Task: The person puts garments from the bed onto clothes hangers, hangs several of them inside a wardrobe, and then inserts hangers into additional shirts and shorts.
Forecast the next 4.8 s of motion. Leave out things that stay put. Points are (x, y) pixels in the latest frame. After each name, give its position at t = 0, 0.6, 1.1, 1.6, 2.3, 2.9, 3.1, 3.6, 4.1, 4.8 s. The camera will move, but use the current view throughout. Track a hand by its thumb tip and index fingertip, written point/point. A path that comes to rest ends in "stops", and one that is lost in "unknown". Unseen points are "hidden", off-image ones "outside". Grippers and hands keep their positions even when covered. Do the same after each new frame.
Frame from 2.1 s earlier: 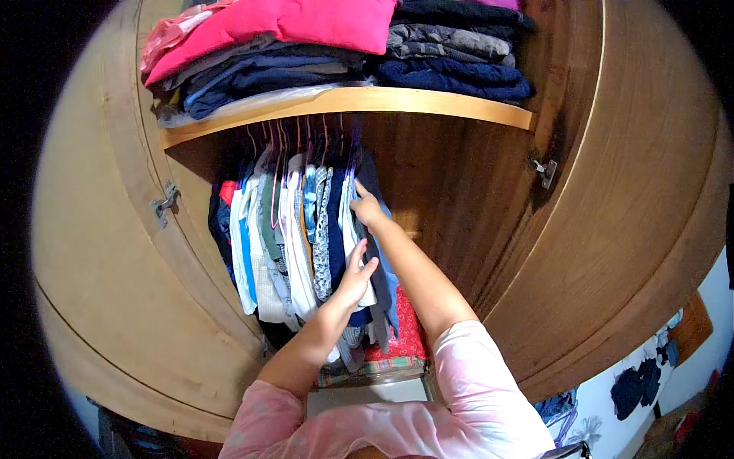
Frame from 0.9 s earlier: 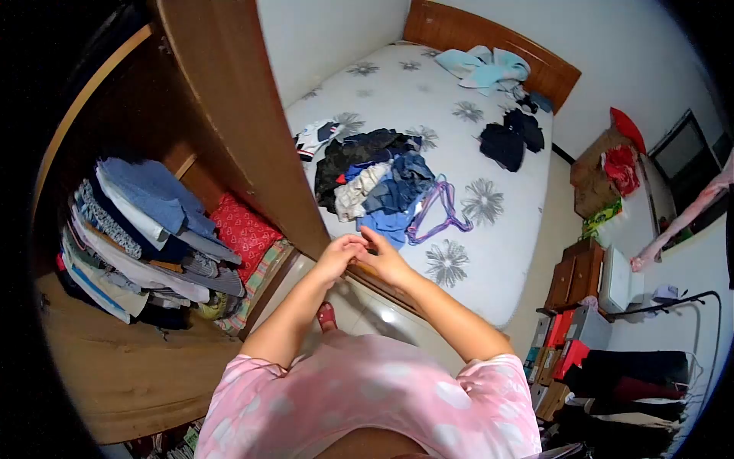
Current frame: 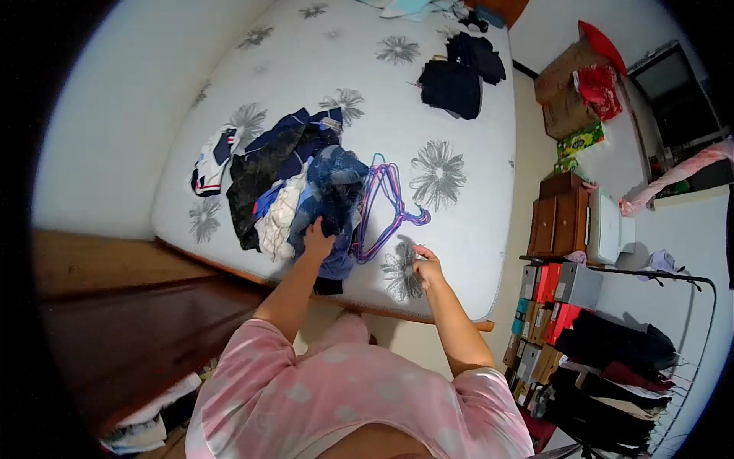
blue patchwork jeans: (329, 193) (327, 197) (334, 192) (335, 180) (388, 226) (494, 304) (485, 283) (463, 299) (445, 281) (492, 302)
purple wire hanger: (388, 210) (389, 212) (388, 198) (396, 211) (475, 236) (577, 220) (572, 239) (535, 284) (552, 321) (547, 314)
left hand: (334, 237)/(318, 217) (331, 238)/(323, 230) (330, 231)/(323, 227) (326, 185)/(323, 179) (359, 172)/(351, 166) (457, 257)/(437, 247) (436, 237)/(427, 226) (463, 247)/(457, 239) (457, 222)/(439, 211) (506, 263)/(504, 249)
right hand: (413, 267)/(412, 246) (395, 230)/(401, 232) (406, 214)/(407, 224) (410, 222)/(411, 234) (472, 248)/(468, 220) (575, 247)/(586, 221) (551, 256)/(558, 232) (540, 295)/(541, 290) (580, 338)/(573, 326) (566, 327)/(563, 312)

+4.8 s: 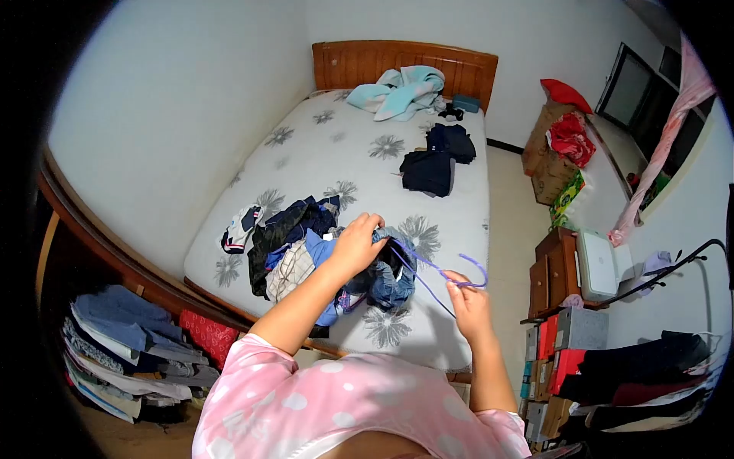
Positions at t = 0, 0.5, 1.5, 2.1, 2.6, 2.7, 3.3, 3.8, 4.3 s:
blue patchwork jeans: (388, 275) (387, 276) (414, 285) (412, 256) (396, 257) (395, 258) (423, 261) (416, 263) (409, 269)
purple wire hanger: (434, 279) (418, 276) (442, 265) (418, 226) (414, 222) (414, 223) (391, 228) (387, 235) (399, 241)
left hand: (386, 239)/(380, 227) (396, 241)/(396, 230) (434, 267)/(426, 249) (403, 218)/(399, 207) (389, 206)/(388, 198) (383, 204)/(382, 198) (375, 213)/(375, 213) (373, 226)/(373, 225) (385, 232)/(387, 222)
right hand: (451, 284)/(448, 274) (426, 283)/(421, 274) (446, 259)/(451, 235) (457, 267)/(463, 256) (411, 285)/(422, 268) (418, 288)/(427, 274) (504, 257)/(499, 258) (468, 261)/(477, 238) (449, 265)/(453, 250)

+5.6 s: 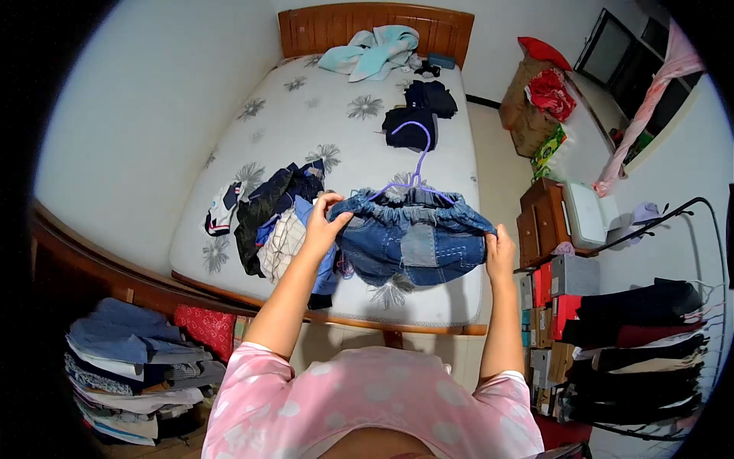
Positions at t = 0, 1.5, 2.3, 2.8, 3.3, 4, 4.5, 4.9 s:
blue patchwork jeans: (411, 241) (436, 263) stops
purple wire hanger: (413, 193) (449, 228) (450, 221) stops
cream plaid shirt: (281, 244) (281, 244) (281, 244) (281, 244) (281, 244) (281, 244) (282, 240) (282, 220)
purple wire hanger: hidden (369, 228) (369, 228) (371, 224) (383, 213) (337, 210) (348, 220) (350, 217)
left hand: (350, 212)/(342, 200) (381, 300)/(381, 296) (373, 265)/(376, 267) (361, 268)/(364, 270) (323, 221)/(315, 221) (295, 213)/(293, 218) (280, 248)/(279, 246) (311, 231)/(314, 228)
right hand: (489, 232)/(493, 237) (477, 246)/(480, 250) (406, 232)/(407, 233) (399, 221)/(397, 224) (400, 211)/(396, 212) (334, 222)/(332, 219) (357, 229)/(354, 230) (349, 226)/(346, 227)

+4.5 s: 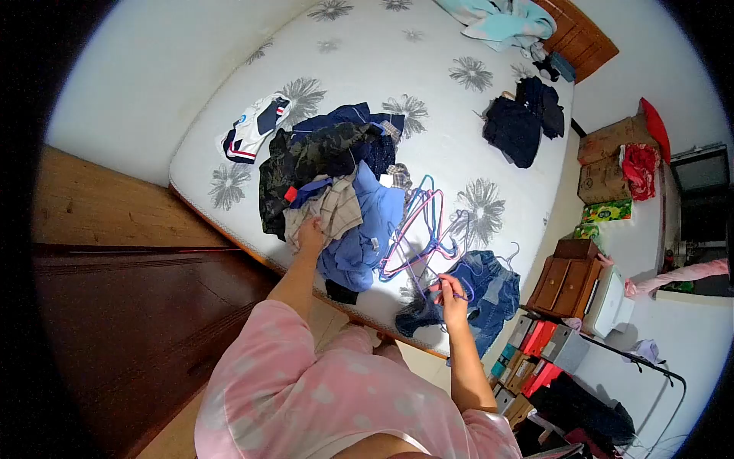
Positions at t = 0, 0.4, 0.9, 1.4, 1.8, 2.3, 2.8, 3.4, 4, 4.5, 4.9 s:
cream plaid shirt: (325, 212) (347, 219) (407, 322) (468, 364) (495, 380) (507, 395) (532, 383) (528, 389) (528, 382) stops
purple wire hanger: (442, 270) (447, 272) (486, 314) (515, 351) (562, 369) (581, 383) (581, 388) (577, 398) (580, 394) (575, 397) (577, 390)
left hand: (320, 224)/(318, 218) (384, 253)/(389, 250) (482, 348)/(490, 340) (515, 409)/(528, 399) (508, 357)/(529, 334) (531, 371)/(538, 366) (575, 375)/(572, 373) (541, 364)/(547, 364) (535, 356)/(546, 352) (544, 349)/(546, 347) (542, 351)/(550, 347)
right hand: (445, 281)/(439, 276) (441, 281)/(434, 276) (493, 317)/(478, 307) (516, 354)/(520, 332) (547, 392)/(555, 384) (559, 404)/(566, 401) (571, 381)/(575, 377) (577, 391)/(580, 388) (584, 386)/(587, 383) (576, 386)/(582, 384) (580, 379)/(582, 377)

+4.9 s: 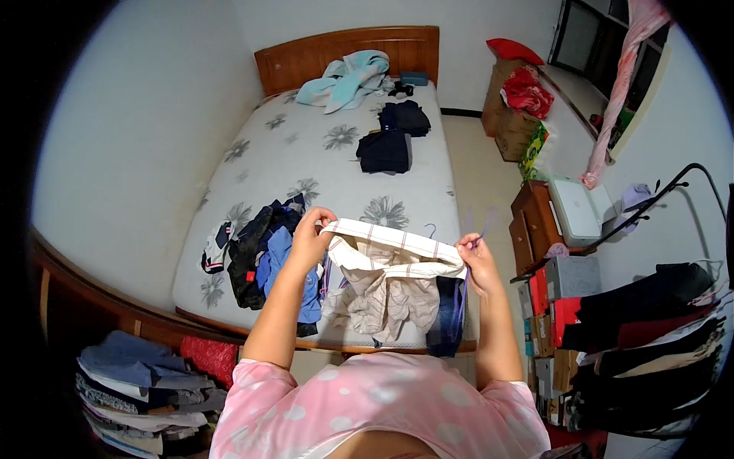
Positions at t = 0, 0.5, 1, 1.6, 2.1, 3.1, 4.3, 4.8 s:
cream plaid shirt: (390, 275) (359, 284) (367, 279) (375, 277) (384, 291) (381, 297) (366, 284) (367, 279)
purple wire hanger: (468, 258) (456, 266) (409, 267) (426, 263) (433, 264) (408, 247) (337, 244) (336, 244)
left hand: (333, 229)/(332, 221) (335, 231)/(335, 221) (342, 225)/(335, 222) (388, 274)/(389, 263) (381, 255)/(368, 250) (411, 269)/(401, 248) (317, 223)/(322, 232) (315, 225)/(315, 230)
right hand: (460, 246)/(464, 243) (473, 256)/(463, 247) (431, 269)/(423, 260) (421, 257)/(416, 246) (428, 259)/(425, 244) (405, 251)/(401, 227) (407, 265)/(405, 260) (437, 283)/(415, 257)

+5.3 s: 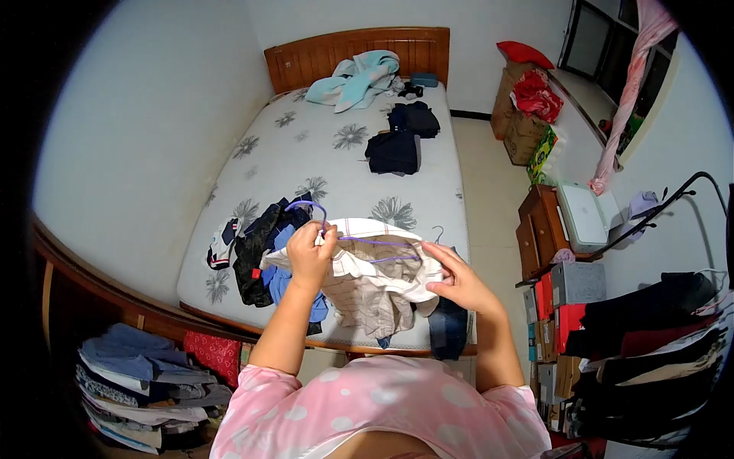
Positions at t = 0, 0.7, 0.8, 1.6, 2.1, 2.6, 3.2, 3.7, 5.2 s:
cream plaid shirt: (373, 275) (372, 284) (369, 285) (377, 287) (361, 297) (381, 316) (433, 335) (427, 302) (418, 294)
purple wire hanger: (344, 241) (348, 249) (354, 251) (392, 234) (375, 234) (458, 223) (484, 262) (444, 250) (437, 247)
left hand: (332, 229)/(327, 232) (345, 239)/(341, 241) (354, 244)/(348, 236) (335, 262)/(324, 251) (303, 261)/(293, 256) (331, 315)/(329, 298) (390, 336)/(400, 338) (393, 317)/(394, 319) (368, 268)/(371, 269)
right hand: (439, 282)/(425, 256) (412, 269)/(407, 253) (405, 271)/(402, 256) (427, 256)/(432, 239) (445, 263)/(449, 258) (506, 302)/(508, 302) (516, 332)/(521, 338) (478, 275)/(482, 281) (440, 273)/(439, 264)

